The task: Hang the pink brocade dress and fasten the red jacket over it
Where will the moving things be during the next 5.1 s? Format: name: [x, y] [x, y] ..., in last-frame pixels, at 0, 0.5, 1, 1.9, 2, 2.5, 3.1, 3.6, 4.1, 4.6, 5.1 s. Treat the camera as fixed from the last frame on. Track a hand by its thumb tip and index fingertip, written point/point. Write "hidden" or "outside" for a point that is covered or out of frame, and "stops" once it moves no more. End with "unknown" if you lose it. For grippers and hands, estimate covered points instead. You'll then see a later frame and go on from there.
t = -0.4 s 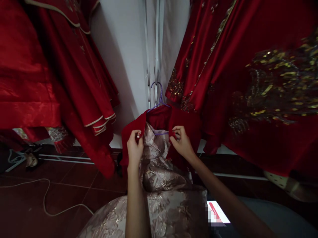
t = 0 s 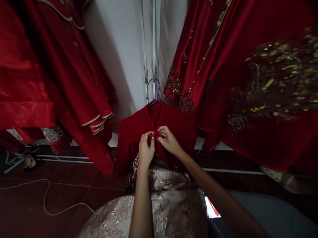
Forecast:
left hand: [154, 138]/[154, 133] [154, 139]/[154, 137] [156, 141]/[157, 138] [155, 141]/[158, 140] [155, 141]/[158, 140] [155, 140]/[156, 139] [156, 149]/[158, 142] [158, 146]/[161, 148] [151, 140]/[151, 139] [150, 141]/[151, 143] [152, 144]/[151, 143]
right hand: [158, 138]/[158, 132] [159, 138]/[158, 133] [160, 137]/[157, 133] [158, 139]/[155, 133] [159, 139]/[155, 133] [161, 151]/[164, 146] [191, 134]/[191, 134] [169, 144]/[166, 143] [168, 151]/[167, 143] [154, 150]/[157, 145] [152, 152]/[156, 147]

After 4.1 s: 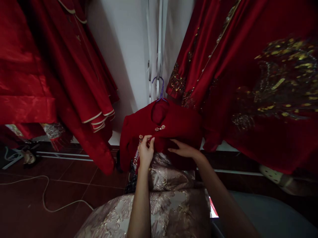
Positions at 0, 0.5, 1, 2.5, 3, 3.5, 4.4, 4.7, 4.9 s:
left hand: [154, 139]/[153, 138] [152, 140]/[152, 142] [154, 143]/[152, 142] [143, 142]/[142, 137] [144, 142]/[143, 138] [143, 142]/[143, 139] [146, 155]/[142, 145] [146, 154]/[143, 147] [143, 151]/[141, 148]
right hand: [170, 150]/[168, 142] [156, 149]/[159, 144] [154, 151]/[158, 146] [148, 139]/[149, 139] [148, 139]/[147, 139] [151, 141]/[150, 140] [159, 156]/[158, 153] [158, 160]/[158, 156] [157, 157]/[159, 154]

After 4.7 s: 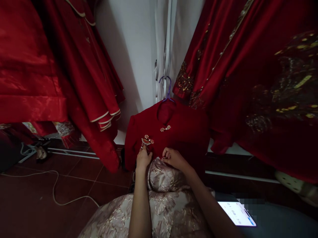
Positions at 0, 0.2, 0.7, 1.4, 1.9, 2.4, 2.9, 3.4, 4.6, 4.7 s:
left hand: [152, 154]/[148, 148] [148, 151]/[147, 149] [156, 152]/[154, 146] [156, 150]/[156, 149] [157, 151]/[157, 149] [157, 151]/[158, 149] [158, 151]/[159, 149] [157, 151]/[157, 148] [159, 155]/[158, 154] [159, 154]/[158, 153]
right hand: [164, 161]/[164, 157] [163, 158]/[166, 155] [165, 152]/[166, 149] [161, 148]/[162, 146] [160, 149]/[159, 148] [160, 148]/[159, 147] [161, 148]/[159, 148] [161, 148]/[160, 147] [162, 156]/[163, 154] [162, 156]/[163, 154]

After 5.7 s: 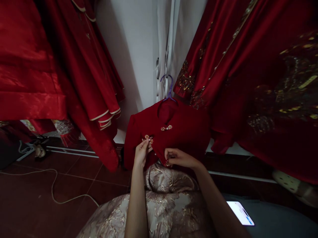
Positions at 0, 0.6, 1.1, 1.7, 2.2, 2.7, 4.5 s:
pink brocade dress: [166, 196] [166, 196] [166, 196] [166, 196] [166, 196] [166, 196] [173, 177]
red jacket with flower clasps: [167, 134] [168, 134] [168, 133] [172, 133] [171, 133] [172, 134] [133, 156]
purple hanger: [168, 97] [168, 97] [168, 97] [168, 97] [168, 97] [168, 97] [170, 105]
left hand: [149, 141]/[151, 139] [149, 141]/[150, 139] [151, 141]/[147, 138] [169, 130]/[168, 128] [169, 128]/[168, 126] [171, 129]/[170, 129] [136, 152]/[136, 151]
right hand: [169, 163]/[168, 161] [167, 164]/[167, 162] [167, 165]/[166, 163] [168, 164]/[169, 162] [166, 159]/[164, 156] [168, 155]/[166, 153] [201, 115]/[200, 118]

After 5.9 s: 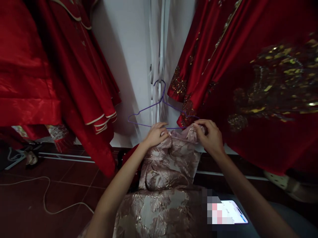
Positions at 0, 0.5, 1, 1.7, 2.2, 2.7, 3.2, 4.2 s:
red jacket with flower clasps: [130, 159] [130, 159] [130, 159] [130, 159] [130, 159] [133, 157] [124, 149] [148, 135]
left hand: [168, 136]/[167, 137] [171, 148]/[168, 147] [181, 149]/[177, 148] [131, 131]/[132, 132] [134, 122]/[135, 121] [140, 157]/[137, 156] [128, 122]/[128, 125] [153, 110]/[149, 117]
right hand: [196, 127]/[195, 126] [220, 126]/[218, 125] [201, 117]/[200, 116] [196, 114]/[197, 114] [196, 113]/[197, 115] [194, 114]/[196, 115] [193, 113]/[195, 116] [169, 128]/[171, 129]

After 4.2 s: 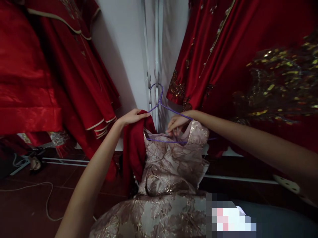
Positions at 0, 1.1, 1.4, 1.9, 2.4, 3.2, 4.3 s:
red jacket with flower clasps: [135, 142] [135, 137] [153, 129] [159, 128] [154, 127] [157, 134] [158, 132]
purple hanger: [161, 112] [159, 113] [160, 113] [162, 111] [158, 105] stops
left hand: [150, 114]/[148, 120] [148, 114]/[144, 119] [149, 114]/[145, 119] [148, 116]/[147, 116] [147, 118]/[146, 114] [156, 144]/[157, 135] [157, 144]/[156, 141]
right hand: [167, 131]/[170, 132] [161, 124]/[159, 120] [187, 119]/[184, 116] [207, 127]/[210, 119] [166, 131]/[163, 128] [162, 145]/[164, 136] [160, 140]/[156, 135]

